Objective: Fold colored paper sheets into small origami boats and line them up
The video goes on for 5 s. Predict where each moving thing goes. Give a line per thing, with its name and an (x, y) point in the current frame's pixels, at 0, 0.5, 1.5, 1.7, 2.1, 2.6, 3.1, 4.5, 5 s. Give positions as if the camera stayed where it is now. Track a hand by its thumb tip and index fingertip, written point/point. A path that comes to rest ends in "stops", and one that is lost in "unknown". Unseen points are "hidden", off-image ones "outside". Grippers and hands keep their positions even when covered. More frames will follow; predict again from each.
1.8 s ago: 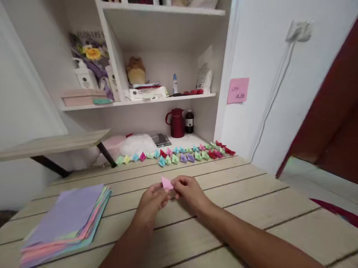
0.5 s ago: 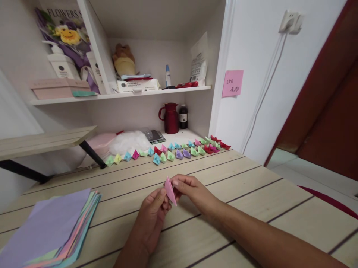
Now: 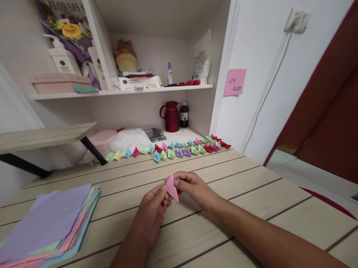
pink folded origami paper: (172, 188) (174, 189) (171, 195) (170, 196) (165, 190) (165, 190) (164, 187) (170, 189) (170, 188)
left hand: (167, 186)/(168, 199) (171, 187)/(173, 185) (169, 192)/(165, 179) (168, 191)/(165, 179) (161, 189)/(158, 178) (162, 190)/(160, 179) (162, 187)/(160, 179) (170, 189)/(170, 192) (173, 188)/(171, 190)
right hand: (172, 181)/(167, 186) (173, 189)/(169, 184) (176, 193)/(170, 192) (174, 193)/(169, 194) (175, 181)/(170, 172) (169, 187)/(172, 199) (167, 191)/(171, 198) (169, 192)/(173, 191) (169, 188)/(176, 190)

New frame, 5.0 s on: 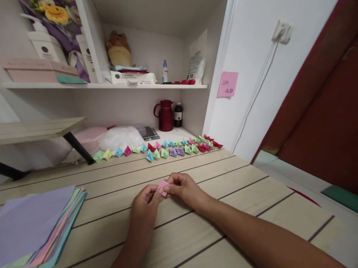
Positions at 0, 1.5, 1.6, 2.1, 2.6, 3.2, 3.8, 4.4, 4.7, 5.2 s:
pink folded origami paper: (163, 188) (161, 182) (158, 182) (163, 182) (164, 186) (163, 187) (160, 190) (156, 194) (158, 195) (159, 196)
left hand: (166, 188)/(164, 190) (153, 182)/(154, 199) (151, 182)/(153, 198) (160, 185)/(154, 175) (162, 188)/(162, 186) (164, 187)/(164, 191) (162, 193)/(159, 191) (155, 195)/(158, 194) (159, 197)/(162, 196) (158, 195)/(159, 193)
right hand: (162, 189)/(169, 190) (167, 181)/(165, 183) (169, 181)/(164, 182) (170, 179)/(165, 180) (160, 197)/(165, 195) (159, 198)/(165, 196) (156, 199)/(165, 198) (163, 190)/(161, 188) (162, 192)/(160, 192) (159, 195)/(161, 197)

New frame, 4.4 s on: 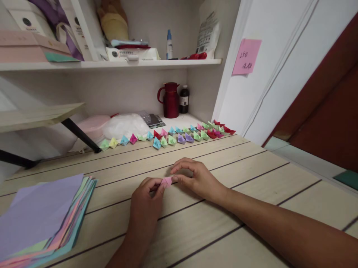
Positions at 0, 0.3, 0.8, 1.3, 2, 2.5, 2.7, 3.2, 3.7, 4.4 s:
left hand: (165, 183)/(168, 182) (169, 185)/(172, 183) (168, 183)/(170, 181) (166, 185)/(169, 188) (166, 186)/(169, 189) (164, 186)/(169, 190) (162, 185)/(168, 190) (166, 188)/(171, 192) (159, 186)/(162, 187) (160, 188)/(163, 188)
right hand: (174, 178)/(172, 176) (173, 180)/(171, 180) (170, 184)/(172, 185) (169, 188)/(172, 190) (169, 187)/(174, 189) (171, 185)/(170, 186) (171, 185)/(170, 185) (174, 184)/(173, 187) (175, 180)/(175, 181) (175, 180)/(175, 183)

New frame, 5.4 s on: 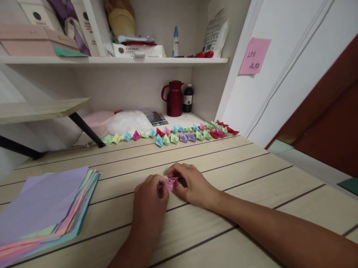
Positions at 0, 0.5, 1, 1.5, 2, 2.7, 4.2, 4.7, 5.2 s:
left hand: (161, 189)/(166, 186) (164, 191)/(169, 189) (165, 190)/(168, 181) (169, 189)/(173, 188) (165, 190)/(168, 190) (165, 190)/(170, 188) (165, 189)/(170, 188) (166, 189)/(171, 189) (169, 192)/(172, 190)
right hand: (178, 186)/(171, 179) (175, 187)/(168, 179) (179, 184)/(168, 175) (177, 183)/(169, 176) (181, 182)/(170, 173) (182, 183)/(174, 175) (178, 181)/(174, 180) (179, 183)/(174, 184) (175, 183)/(175, 186)

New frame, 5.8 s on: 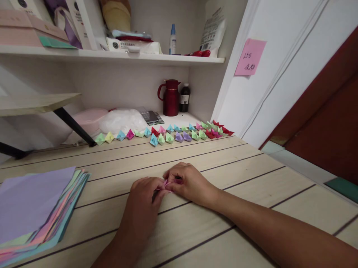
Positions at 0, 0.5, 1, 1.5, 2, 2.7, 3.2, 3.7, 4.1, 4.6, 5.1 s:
pink folded origami paper: (166, 185) (165, 181) (162, 178) (162, 177) (161, 182) (157, 169) (166, 175) (163, 172) (150, 170) (155, 171) (165, 176)
left hand: (163, 191)/(166, 193) (158, 183)/(158, 186) (156, 178)/(156, 184) (155, 179)/(151, 181) (164, 184)/(163, 181) (158, 176)/(156, 182) (166, 182)/(162, 187) (164, 180)/(161, 185) (151, 174)/(154, 179) (154, 174)/(160, 184) (165, 179)/(163, 191)
right hand: (167, 187)/(169, 187) (169, 171)/(171, 186) (164, 178)/(169, 179) (166, 176)/(172, 173) (167, 180)/(164, 175) (171, 162)/(168, 158) (166, 179)/(170, 181) (173, 162)/(166, 178) (166, 169)/(160, 176) (167, 172)/(163, 184) (164, 179)/(162, 188)

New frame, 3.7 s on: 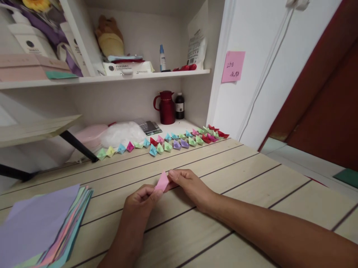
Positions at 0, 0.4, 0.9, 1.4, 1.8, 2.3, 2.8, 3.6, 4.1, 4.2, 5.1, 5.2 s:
pink folded origami paper: (162, 182) (149, 182) (154, 182) (164, 186) (158, 184) (160, 185) (163, 186) (160, 182) (158, 189) (158, 190) (164, 190) (164, 188)
left hand: (164, 190)/(161, 195) (150, 185)/(154, 190) (153, 185)/(160, 194) (164, 189)/(163, 201) (160, 188)/(160, 201) (159, 188)/(162, 200) (158, 191)/(157, 201) (159, 187)/(152, 179) (156, 187)/(161, 198) (154, 186)/(159, 200) (159, 197)/(157, 183) (158, 197)/(156, 183)
right hand: (170, 172)/(165, 188) (164, 179)/(159, 186) (165, 182)/(162, 194) (162, 189)/(162, 198) (160, 194)/(161, 203) (158, 201)/(164, 205) (166, 195)/(163, 169) (165, 184)/(171, 184) (162, 191)/(168, 191) (161, 192)/(168, 192) (169, 192)/(164, 188) (171, 192)/(163, 183)

